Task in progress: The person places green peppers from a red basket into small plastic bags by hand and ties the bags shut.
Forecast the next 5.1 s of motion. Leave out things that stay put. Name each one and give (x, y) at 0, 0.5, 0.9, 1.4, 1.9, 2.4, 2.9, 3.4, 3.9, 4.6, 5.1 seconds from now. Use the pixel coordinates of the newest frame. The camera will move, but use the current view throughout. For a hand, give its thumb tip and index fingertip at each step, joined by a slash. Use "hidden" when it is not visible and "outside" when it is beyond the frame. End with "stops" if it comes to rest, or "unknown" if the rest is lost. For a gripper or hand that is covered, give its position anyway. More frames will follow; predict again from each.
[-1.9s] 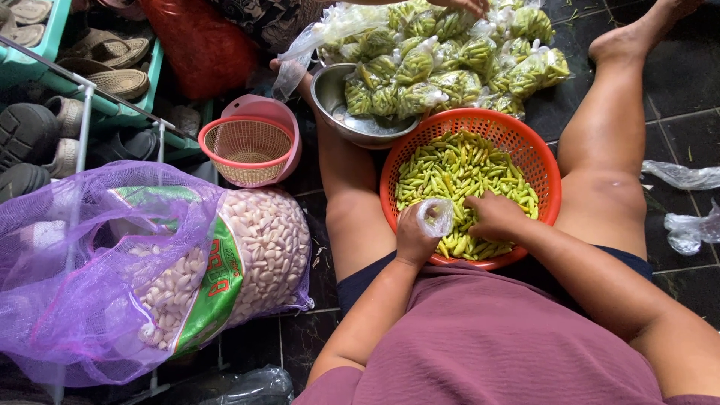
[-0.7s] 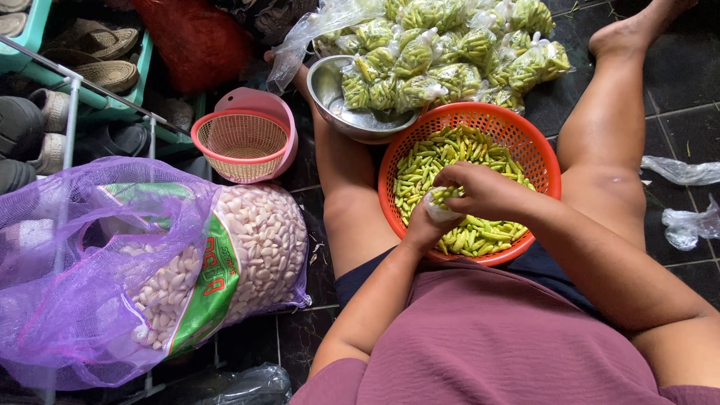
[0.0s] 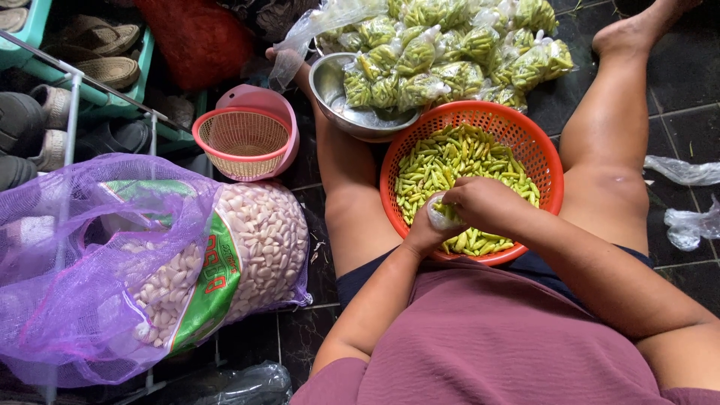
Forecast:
small clear plastic bag: (442, 213) (443, 213) (446, 211) (443, 208) (431, 201) (433, 204) (431, 207) (429, 205) (429, 205) (432, 210) (435, 214)
handful of green peppers: hidden hidden hidden hidden hidden hidden hidden (469, 219) (473, 209) (444, 204) (439, 207)
left hand: (467, 230)/(453, 195) (464, 228)/(443, 185) (460, 229)/(447, 191) (463, 223)/(445, 194) (462, 222)/(441, 195) (459, 221)/(437, 192) (453, 217)/(428, 185) (452, 217)/(429, 195) (451, 218)/(428, 198) (457, 219)/(436, 199) (457, 224)/(439, 196)
right hand: (456, 210)/(446, 206) (455, 199)/(453, 188) (452, 192)/(445, 191) (457, 178)/(451, 168) (440, 209)/(440, 200) (456, 178)/(450, 174) (456, 234)/(466, 201) (458, 234)/(462, 206) (476, 223)/(459, 203) (444, 216)/(432, 198) (438, 226)/(427, 203)

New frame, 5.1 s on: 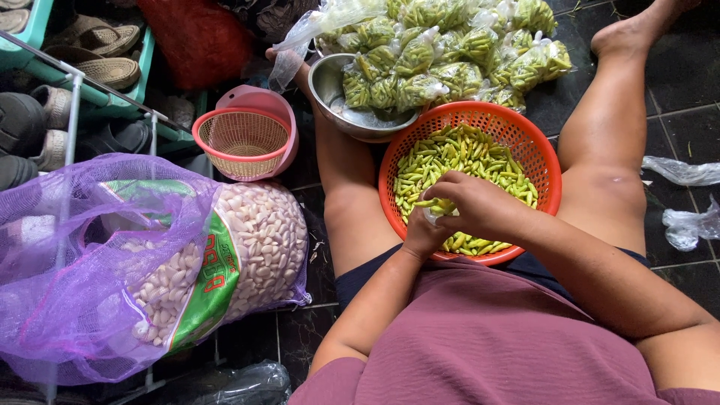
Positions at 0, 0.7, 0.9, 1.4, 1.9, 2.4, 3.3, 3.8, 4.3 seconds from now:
handful of green peppers: hidden hidden hidden hidden (475, 227) (476, 225) (460, 196) (450, 207) (448, 204)
right hand: (437, 225)/(425, 202) (462, 238)/(470, 216) (465, 249)/(468, 220) (466, 248)/(470, 219) (474, 245)/(471, 220) (477, 237)/(469, 220) (458, 210)/(450, 190) (455, 224)/(441, 201) (446, 218)/(442, 192)

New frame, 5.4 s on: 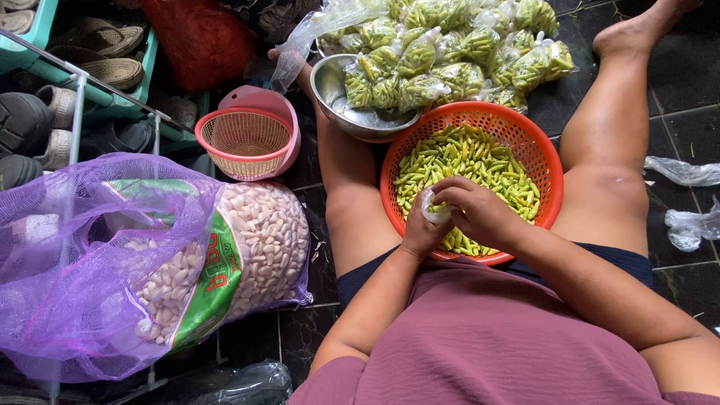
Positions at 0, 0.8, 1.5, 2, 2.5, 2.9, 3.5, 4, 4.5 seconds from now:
small clear plastic bag: (434, 208) (443, 209) (456, 213) (464, 214) (484, 236) (482, 224) (476, 216) (470, 235) (547, 238)
left hand: (456, 219)/(437, 194) (462, 221)/(443, 189) (474, 232)/(453, 198) (449, 208)/(444, 205) (472, 232)/(473, 224) (473, 240)/(442, 188) (472, 236)/(476, 235) (462, 246)/(458, 234) (489, 233)/(492, 226)
right hand: (449, 208)/(434, 204) (457, 208)/(451, 199) (475, 195)/(475, 177) (479, 200)/(476, 177) (463, 247)/(441, 210) (450, 246)/(453, 187) (514, 192)/(525, 164) (504, 226)/(502, 222) (482, 237)/(481, 249)

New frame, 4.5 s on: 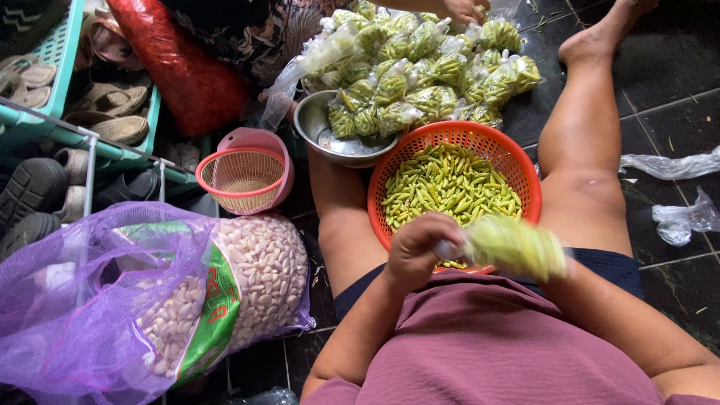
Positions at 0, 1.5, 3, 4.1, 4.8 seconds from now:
small clear plastic bag: (509, 246) (456, 206) (433, 196) (465, 82) (501, 93)
left hand: (456, 247)/(457, 239) (450, 218)/(447, 215) (439, 194)/(416, 173) (429, 194)/(412, 173) (417, 201)/(414, 190)
right hand: (458, 250)/(460, 262) (458, 216)/(461, 212) (443, 197)/(447, 200) (463, 90)/(465, 89) outside

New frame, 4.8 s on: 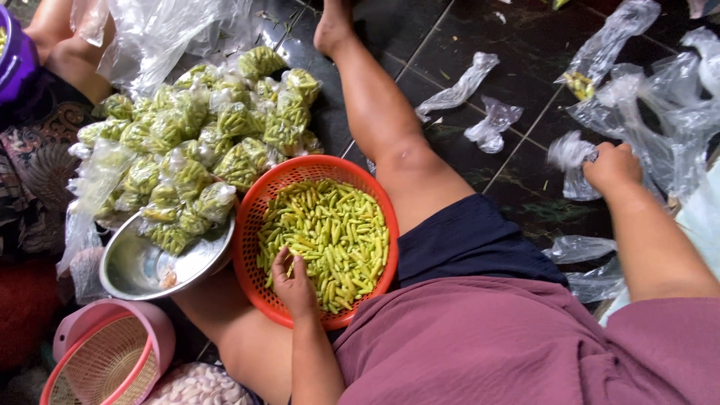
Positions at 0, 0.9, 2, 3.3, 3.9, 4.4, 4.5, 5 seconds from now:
small clear plastic bag: (609, 43) (612, 56) (290, 265) (269, 297) (295, 223) (297, 212) (296, 214) (319, 219)
left hand: (296, 257)/(286, 248) (292, 260)/(285, 251) (308, 283)/(308, 286) (322, 271)/(306, 268) (269, 293)/(266, 291) (277, 261)/(258, 260) (272, 263)/(263, 260) (299, 288)/(264, 291)
right hand: (584, 163)/(598, 150) (617, 117)/(623, 116) (324, 287)/(320, 283) (319, 278)/(327, 271) (335, 190)/(332, 183) (336, 227)/(324, 189) (328, 222)/(321, 192) (319, 265)/(316, 262)

